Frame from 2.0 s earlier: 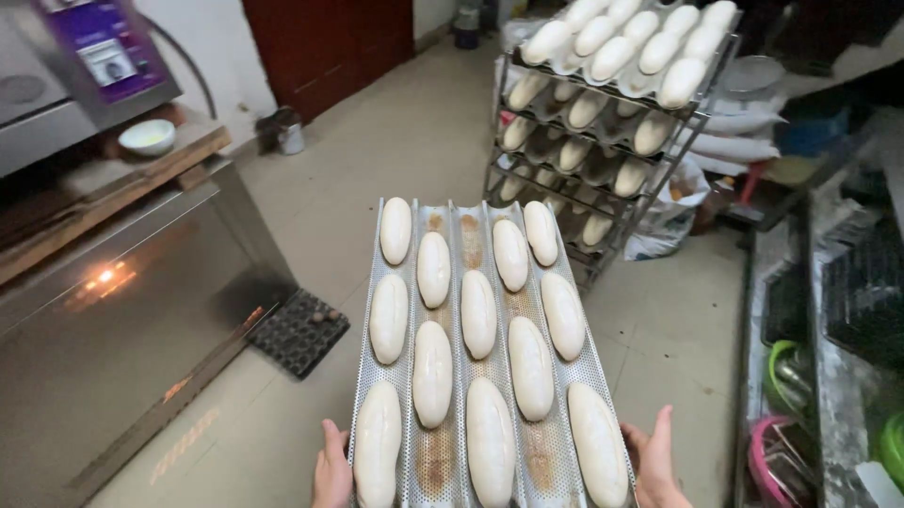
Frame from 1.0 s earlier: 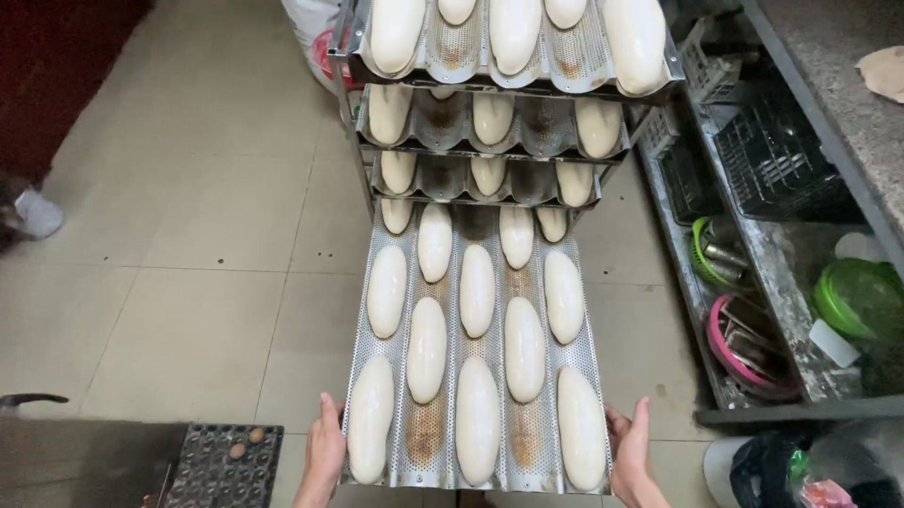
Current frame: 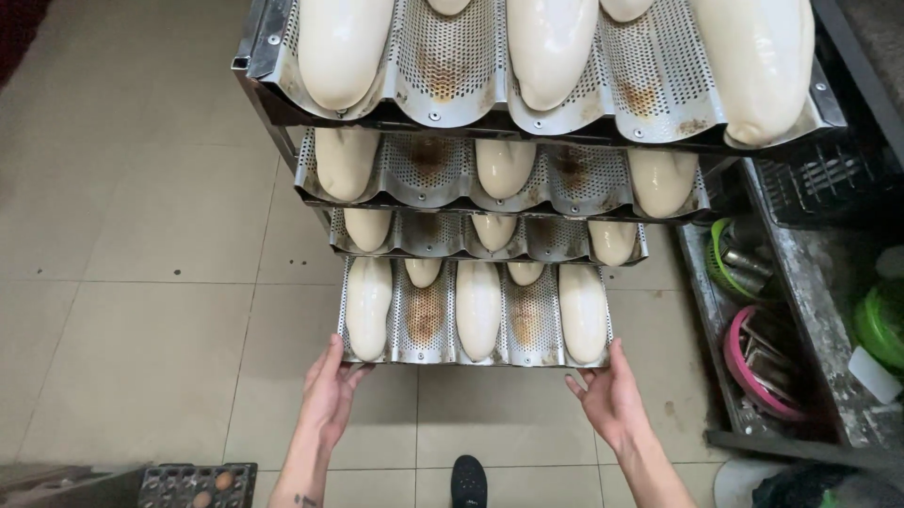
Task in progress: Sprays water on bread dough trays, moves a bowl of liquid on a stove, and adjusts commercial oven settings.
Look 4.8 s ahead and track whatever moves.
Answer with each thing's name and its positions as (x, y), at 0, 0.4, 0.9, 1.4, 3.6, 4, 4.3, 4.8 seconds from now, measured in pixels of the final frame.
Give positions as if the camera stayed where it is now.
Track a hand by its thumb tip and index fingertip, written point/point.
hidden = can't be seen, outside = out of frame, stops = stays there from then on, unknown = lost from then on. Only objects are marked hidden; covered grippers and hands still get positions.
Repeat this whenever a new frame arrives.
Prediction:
left hand: (334, 336)/(351, 334) (337, 296)/(347, 299) (339, 265)/(352, 267) (337, 290)/(340, 287) outside outside outside unknown
right hand: (621, 336)/(591, 335) (611, 307)/(586, 306) (598, 277)/(580, 284) (593, 304)/(584, 295) outside unknown

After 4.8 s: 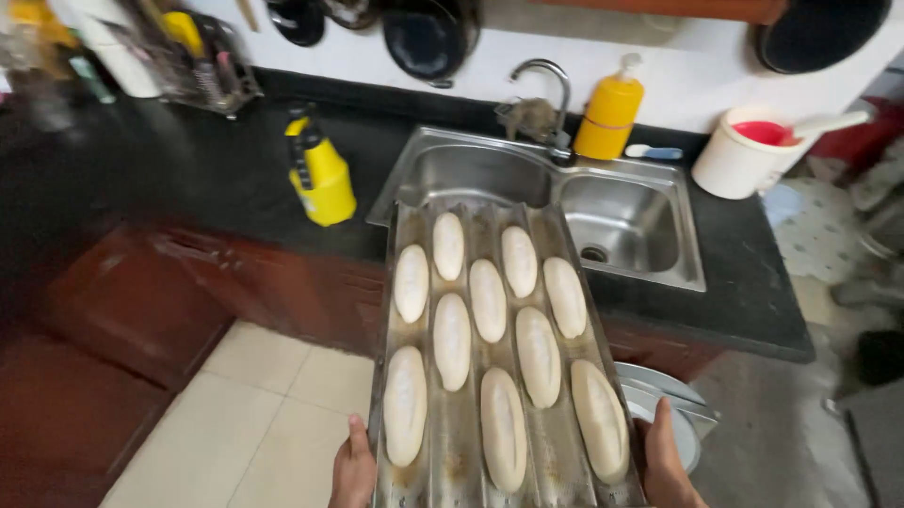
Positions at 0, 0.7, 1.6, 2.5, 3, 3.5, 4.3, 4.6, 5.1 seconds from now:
perforated metal tray with ten dough loaves: (493, 339) (536, 287) (548, 259) stops
yellow pump spray bottle: (321, 175) (321, 175) (321, 175) (406, 179) (630, 240) (620, 238) (649, 303) (600, 350) (546, 389)
left hand: (353, 419)/(364, 438) (422, 328)/(430, 352) (322, 282)/(331, 296) (309, 258)/(319, 256) (403, 248)/(415, 251) (406, 264)/(415, 267) (415, 280)/(425, 283) (391, 295)/(402, 300) (372, 323)/(385, 331)
right hand: (664, 403)/(608, 420) (679, 380)/(628, 390) (424, 208)/(418, 217) (448, 109)/(430, 144) (645, 138)/(633, 188) (637, 153)/(626, 182) (674, 213)/(655, 245) (664, 261)/(636, 290) (602, 301)/(572, 331)

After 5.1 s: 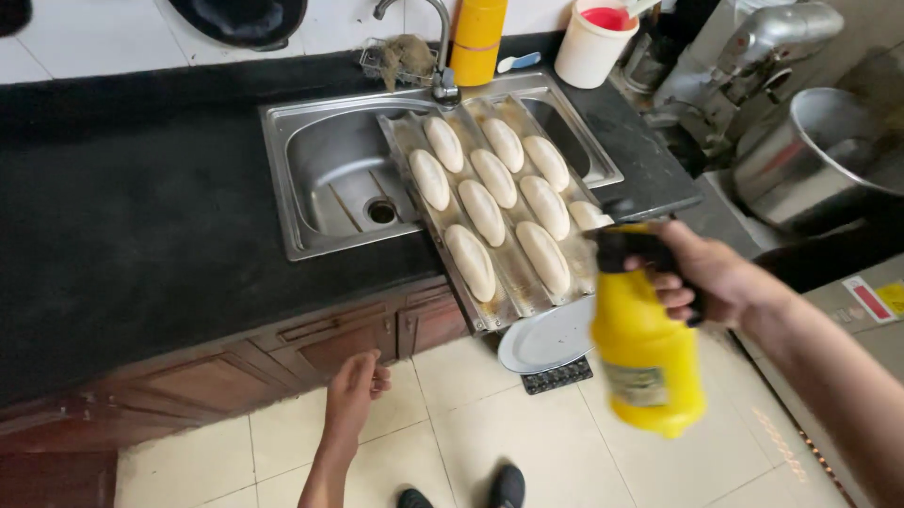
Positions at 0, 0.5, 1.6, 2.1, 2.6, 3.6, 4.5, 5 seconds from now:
perforated metal tray with ten dough loaves: (508, 202) (508, 202) (508, 202) (508, 202) (508, 202) (508, 202) (503, 251) (586, 283)
yellow pump spray bottle: (643, 332) (688, 257) (224, 220) (70, 165) (75, 154) (140, 150) stops
left hand: (366, 361)/(380, 357) (345, 385)/(360, 389) (122, 447)/(138, 437) unknown
right hand: (655, 221)/(638, 263) (684, 141)/(674, 180) (186, 157)/(202, 173) (21, 127)/(36, 135) (30, 146)/(77, 140) (552, 189)/(533, 188) (634, 266)/(596, 290) (758, 353)/(681, 367)

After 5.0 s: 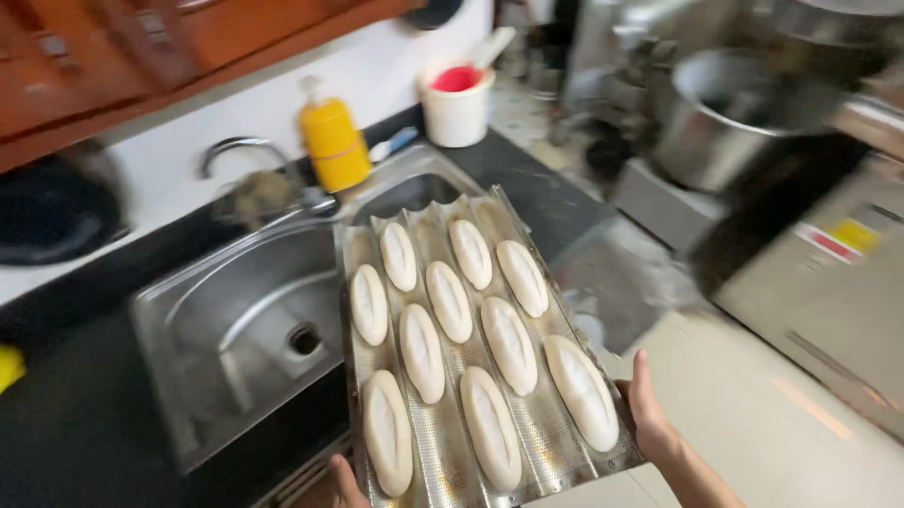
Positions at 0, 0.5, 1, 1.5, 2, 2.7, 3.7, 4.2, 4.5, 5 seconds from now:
perforated metal tray with ten dough loaves: (462, 336) (708, 407) outside outside outside outside hidden hidden hidden hidden
right hand: (643, 354)/(593, 386) outside outside unknown

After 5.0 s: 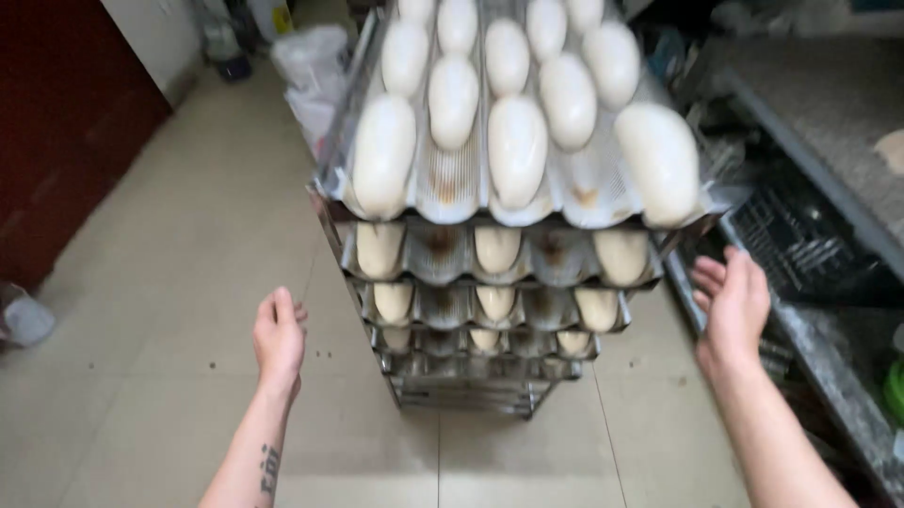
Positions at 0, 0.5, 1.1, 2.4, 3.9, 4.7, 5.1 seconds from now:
perforated metal tray with twelve dough loaves: (484, 343) (484, 343) (484, 341) (477, 327) (453, 317) (455, 328) (460, 334)
perforated metal tray with ten dough loaves: (483, 370) (483, 370) (474, 346) (447, 315) (437, 324) (445, 341) (450, 348)
wheeled metal tray rack: (494, 268) (485, 254) (507, 270) (543, 295) (514, 289) (516, 307) (522, 314)
left hand: (283, 295)/(287, 295) (319, 179)/(330, 194) (360, 164)/(371, 182) (459, 101)/(471, 129) (461, 88)/(479, 109) (467, 92)/(485, 115) (469, 100)/(487, 123)
right hand: (740, 255)/(724, 249) (664, 163)/(650, 187) (683, 201)/(668, 220) unknown

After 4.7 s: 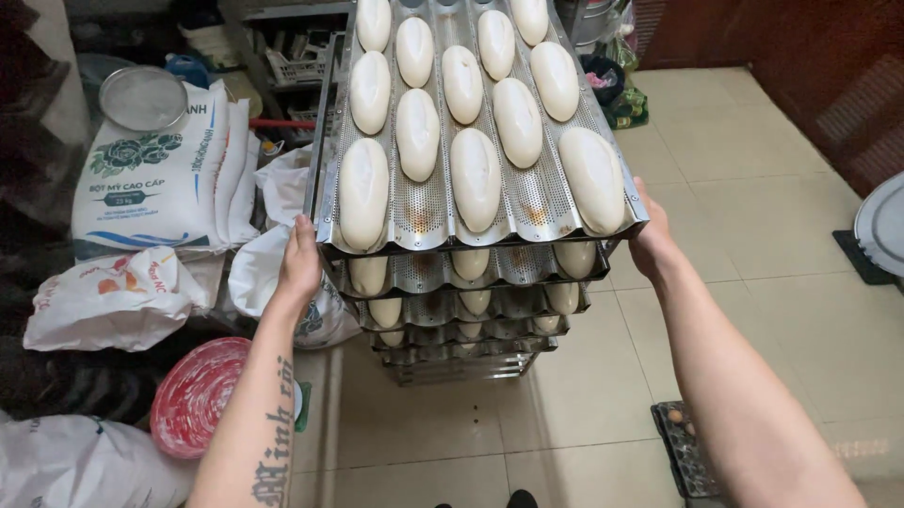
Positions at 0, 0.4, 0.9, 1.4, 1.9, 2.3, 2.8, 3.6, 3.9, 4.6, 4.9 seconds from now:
wheeled metal tray rack: (470, 261) (472, 261) (491, 258) (491, 258) (491, 258) (491, 258) (491, 258) (491, 258) hidden hidden hidden
left hand: (305, 209)/(308, 213) (312, 212)/(315, 216) (443, 392)/(449, 381) outside outside outside outside outside (826, 71)/(828, 83) outside outside
right hand: (638, 174)/(620, 188) (641, 182)/(631, 190) (812, 493)/(783, 461) outside outside outside outside outside outside outside outside

